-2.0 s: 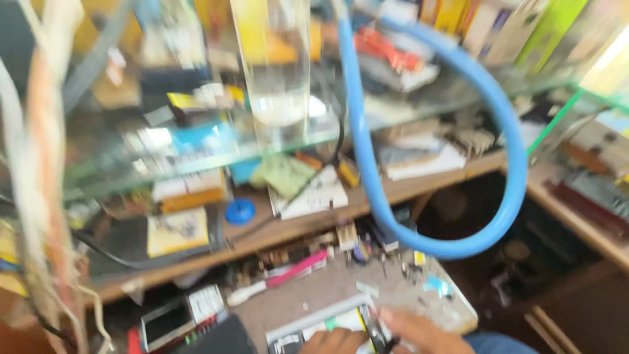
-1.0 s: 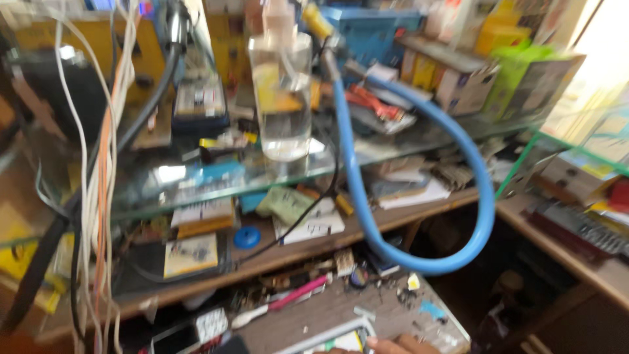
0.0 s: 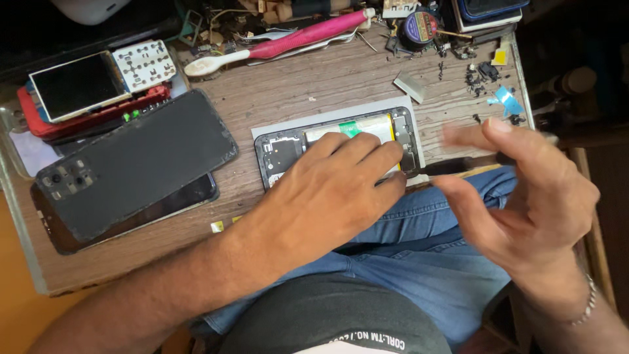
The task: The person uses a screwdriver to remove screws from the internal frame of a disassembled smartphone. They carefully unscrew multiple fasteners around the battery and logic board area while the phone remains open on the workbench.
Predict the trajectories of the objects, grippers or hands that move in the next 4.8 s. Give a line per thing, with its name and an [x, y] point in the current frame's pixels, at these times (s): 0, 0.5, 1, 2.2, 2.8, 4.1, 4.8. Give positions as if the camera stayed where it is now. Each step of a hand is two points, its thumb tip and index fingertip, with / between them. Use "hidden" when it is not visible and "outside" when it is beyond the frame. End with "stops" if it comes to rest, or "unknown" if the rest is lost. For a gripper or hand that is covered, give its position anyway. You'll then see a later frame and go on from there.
black precision screwdriver: [466, 164] [518, 182] [475, 74] [457, 71] [460, 95] [353, 168] [430, 101]
left hand: [376, 199]/[388, 184] [373, 199]/[387, 181] [330, 211]/[326, 115] [302, 258]/[314, 226] [297, 242]/[307, 215] [290, 233]/[296, 198] [299, 230]/[303, 187]
right hand: [436, 173]/[494, 124] [472, 166]/[542, 110] [456, 81]/[475, 85] [439, 72]/[462, 77] [461, 100]/[469, 94] [361, 158]/[345, 158] [418, 126]/[423, 73]

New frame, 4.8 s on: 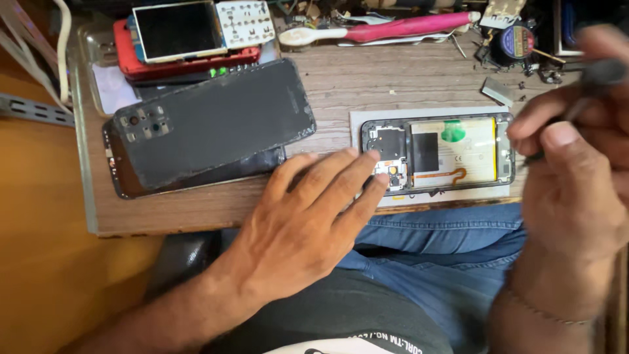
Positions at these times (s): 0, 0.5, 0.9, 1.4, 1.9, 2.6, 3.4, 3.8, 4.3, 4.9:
black precision screwdriver: [570, 113] [522, 140] [513, 136] [507, 142] [489, 151] [484, 145] [491, 152] [476, 143] [475, 141] [604, 140]
left hand: [362, 219]/[380, 175] [394, 244]/[407, 169] [399, 239]/[407, 167] [399, 238]/[405, 169] [393, 235]/[402, 171] [394, 229]/[403, 168] [386, 211]/[397, 163] [383, 205]/[395, 160] [390, 200]/[409, 156] [390, 198]/[410, 152]
right hand: [549, 137]/[565, 80] [480, 166]/[540, 128] [475, 155]/[552, 123] [471, 150]/[570, 122] [461, 161]/[554, 124] [434, 160]/[549, 100] [449, 161]/[565, 122] [445, 153]/[526, 110] [431, 153]/[516, 98] [574, 146]/outside

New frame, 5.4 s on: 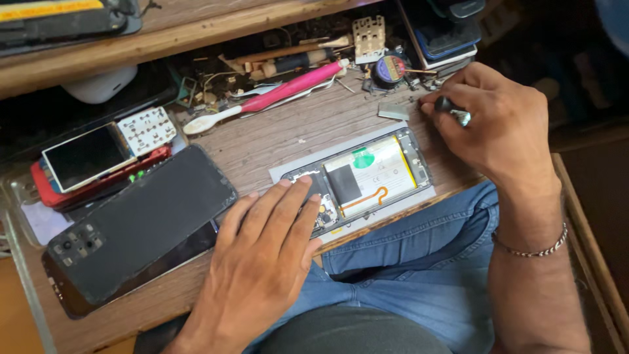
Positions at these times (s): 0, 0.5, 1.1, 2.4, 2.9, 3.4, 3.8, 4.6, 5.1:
black precision screwdriver: [450, 108] [436, 100] [394, 197] [434, 173] [413, 198] [410, 200] [401, 206] [365, 217] [345, 210]
left hand: [318, 247]/[313, 200] [310, 240]/[306, 194] [306, 236]/[305, 199] [300, 242]/[319, 208] [325, 254]/[324, 216] [329, 254]/[326, 215] [331, 265]/[323, 217] [327, 268]/[316, 216] [324, 262]/[315, 216]
right hand: [434, 107]/[433, 93] [425, 106]/[420, 91] [372, 197]/[379, 191] [428, 178]/[454, 155] [403, 204]/[474, 172] [395, 207]/[467, 177] [385, 214]/[452, 186] [349, 217]/[385, 190] [332, 223]/[363, 161]

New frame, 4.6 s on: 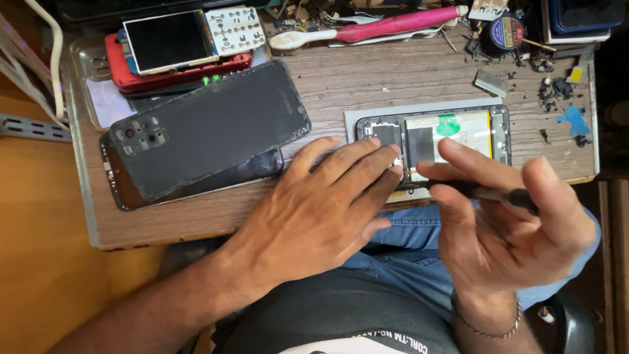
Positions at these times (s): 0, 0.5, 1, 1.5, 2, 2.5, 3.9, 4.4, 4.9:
black precision screwdriver: [477, 191] [462, 176] [470, 181] [471, 187] [469, 185] [461, 176] [486, 137] [438, 141] [555, 85]
left hand: [387, 231]/[394, 175] [385, 225]/[393, 175] [378, 213]/[397, 175] [378, 212]/[396, 175] [376, 211]/[394, 175] [376, 212]/[398, 171] [378, 209]/[399, 171] [371, 207]/[396, 172] [368, 206]/[394, 174]
right hand: [445, 186]/[531, 166] [435, 186]/[519, 124] [426, 183]/[518, 132] [435, 184]/[506, 140] [439, 188]/[496, 145] [425, 181]/[496, 135] [475, 116]/[476, 120] [410, 121]/[414, 120] [507, 99]/[522, 47]

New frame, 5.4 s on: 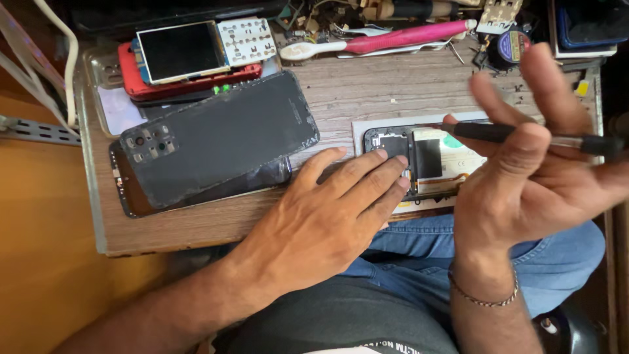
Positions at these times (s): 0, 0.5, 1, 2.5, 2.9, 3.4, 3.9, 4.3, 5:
black precision screwdriver: [521, 136] [502, 134] [499, 132] [467, 91] [471, 97] [462, 103] [464, 93] [465, 101] [469, 116]
right hand: [526, 134]/[610, 102] [504, 127]/[602, 98] [486, 121]/[581, 95] [447, 110]/[528, 51] [433, 111]/[528, 57] [440, 113]/[522, 54] [446, 115]/[510, 61] [431, 107]/[523, 55] [444, 120]/[530, 71]

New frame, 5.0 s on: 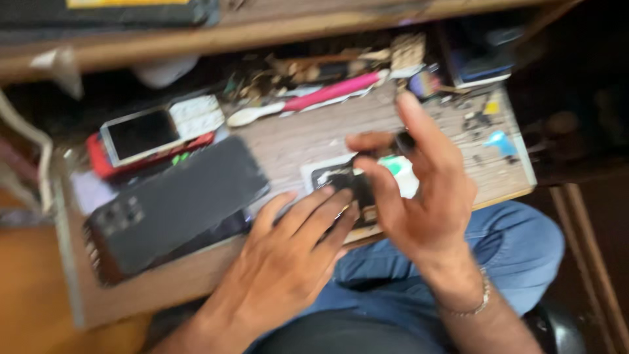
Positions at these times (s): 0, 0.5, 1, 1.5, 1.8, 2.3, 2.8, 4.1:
black precision screwdriver: [385, 150] [489, 132] [473, 120] [508, 115] [432, 192] [356, 231] [366, 233] [426, 212]
left hand: [340, 253]/[354, 208] [341, 260]/[352, 213] [338, 251]/[352, 198] [322, 235]/[331, 182] [317, 233]/[325, 174] [313, 226]/[305, 171] [314, 226]/[309, 180] [324, 245]/[326, 231]
right hand: [372, 154]/[415, 112] [464, 128]/[475, 119] [459, 125]/[483, 127] [495, 128]/[483, 128] [417, 190]/[416, 189] [361, 230]/[341, 218] [360, 228]/[344, 213] [411, 210]/[494, 167]

